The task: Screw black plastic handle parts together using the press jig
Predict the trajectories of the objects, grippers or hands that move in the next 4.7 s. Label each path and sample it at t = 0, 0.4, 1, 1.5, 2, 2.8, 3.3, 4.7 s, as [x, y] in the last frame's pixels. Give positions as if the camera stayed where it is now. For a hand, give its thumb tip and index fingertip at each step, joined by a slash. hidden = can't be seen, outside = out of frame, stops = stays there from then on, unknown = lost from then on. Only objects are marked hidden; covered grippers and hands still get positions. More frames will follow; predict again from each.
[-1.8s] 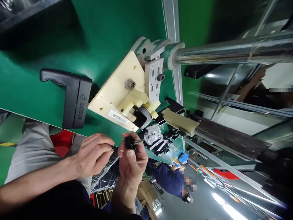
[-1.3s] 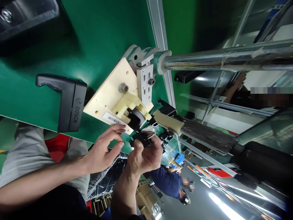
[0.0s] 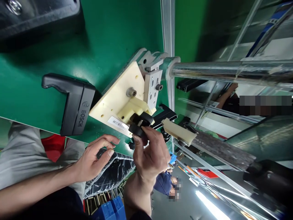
small black plastic button: [137, 131] [141, 123] [141, 123] [140, 121] [142, 124] [143, 129] [136, 120] [135, 119]
left hand: [110, 150]/[113, 151] [111, 151]/[114, 152] [113, 157]/[115, 160] [112, 162]/[112, 167] [106, 159]/[107, 162] [112, 161]/[113, 165] [112, 161]/[113, 164] [120, 149]/[118, 158]
right hand: [138, 131]/[140, 125] [139, 125]/[149, 125] [140, 125]/[151, 118] [137, 125]/[141, 123] [137, 126]/[155, 120] [140, 129]/[163, 125] [135, 130]/[157, 121] [122, 152]/[122, 156]

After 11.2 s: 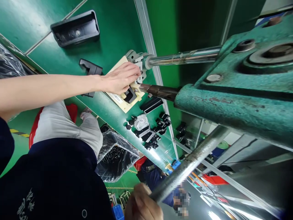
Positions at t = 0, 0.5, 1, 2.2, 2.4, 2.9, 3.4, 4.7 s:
black L-shaped Bosch handle housing: [92, 71] [92, 71] [92, 71] [92, 71] [92, 71] [85, 71] [84, 92] [89, 143]
black plastic handle insert: [130, 95] [130, 95] [130, 95] [117, 144] [121, 149] [126, 153] [131, 149] [109, 139]
left hand: [131, 85]/[135, 82] [92, 114]/[101, 112] [88, 97]/[94, 87] [122, 174]/[122, 147] [124, 183]/[130, 166] [123, 111]/[124, 97] [114, 122]/[106, 117] [137, 197]/[111, 183]

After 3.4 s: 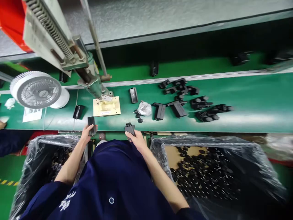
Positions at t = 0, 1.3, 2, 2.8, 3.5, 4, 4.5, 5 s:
black L-shaped Bosch handle housing: [92, 125] [102, 141] [101, 122] [184, 88] [184, 66] stops
black plastic handle insert: [130, 130] [108, 133] [112, 115] [196, 87] [192, 63] stops
black L-shaped Bosch handle housing: [155, 68] [155, 68] [155, 68] [155, 68] [159, 71] [124, 117] [118, 127] [118, 120]
black plastic handle insert: [170, 90] [170, 90] [170, 90] [170, 90] [170, 90] [170, 90] [173, 92] [138, 115]
left hand: [94, 121]/[97, 124] [102, 130]/[104, 140] [94, 116]/[99, 119] [134, 124]/[130, 126] [141, 109]/[134, 113] [139, 100]/[140, 108] [127, 112]/[129, 116] [121, 102]/[126, 112]
right hand: [124, 131]/[127, 135] [114, 141]/[115, 143] [102, 122]/[105, 116] [194, 82]/[195, 88] [166, 68]/[169, 68] [149, 108]/[148, 110] [172, 87]/[174, 90] [139, 107]/[139, 113]

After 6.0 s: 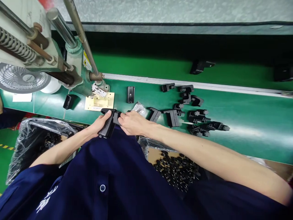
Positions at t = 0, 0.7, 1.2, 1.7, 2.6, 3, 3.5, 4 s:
black L-shaped Bosch handle housing: [108, 123] [113, 114] [142, 100] [191, 58] stops
black plastic handle insert: [118, 118] [127, 111] [163, 97] hidden hidden hidden hidden hidden
black L-shaped Bosch handle housing: [154, 115] [154, 115] [154, 115] [154, 115] [141, 117] [106, 117] [109, 121] [109, 119]
black plastic handle insert: [168, 87] [168, 87] [168, 87] [168, 87] [168, 87] [168, 87] [156, 96] [148, 101]
left hand: [112, 109]/[112, 121] [117, 104]/[116, 110] [129, 106]/[128, 109] [111, 122]/[111, 122] [134, 117]/[132, 114] [106, 111]/[112, 115] [109, 114]/[115, 118] [110, 111]/[115, 116]
right hand: [122, 124]/[122, 121] [120, 113]/[124, 112] [142, 102]/[138, 104] [180, 71]/[174, 76] [136, 124]/[141, 121] [166, 92]/[167, 92] [154, 96]/[157, 100] [159, 92]/[156, 95]

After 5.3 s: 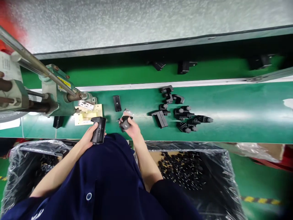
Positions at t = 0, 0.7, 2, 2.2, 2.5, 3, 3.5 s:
black L-shaped Bosch handle housing: [99, 130] [89, 131] [92, 132] [94, 124] [110, 116] [145, 63] [145, 63]
black plastic handle insert: [125, 123] [117, 138] [104, 125] [108, 116] [121, 110] [148, 61] [148, 61]
left hand: [98, 122]/[103, 128] [87, 123]/[94, 130] [92, 123]/[93, 132] [93, 115]/[97, 122] [109, 113]/[110, 116] [108, 125]/[106, 126] [111, 127]/[109, 128]
right hand: [127, 117]/[123, 113] [111, 140]/[114, 141] [98, 132]/[102, 130] [99, 123]/[101, 114] [109, 123]/[108, 122] [141, 70]/[137, 75] [164, 124]/[168, 121]

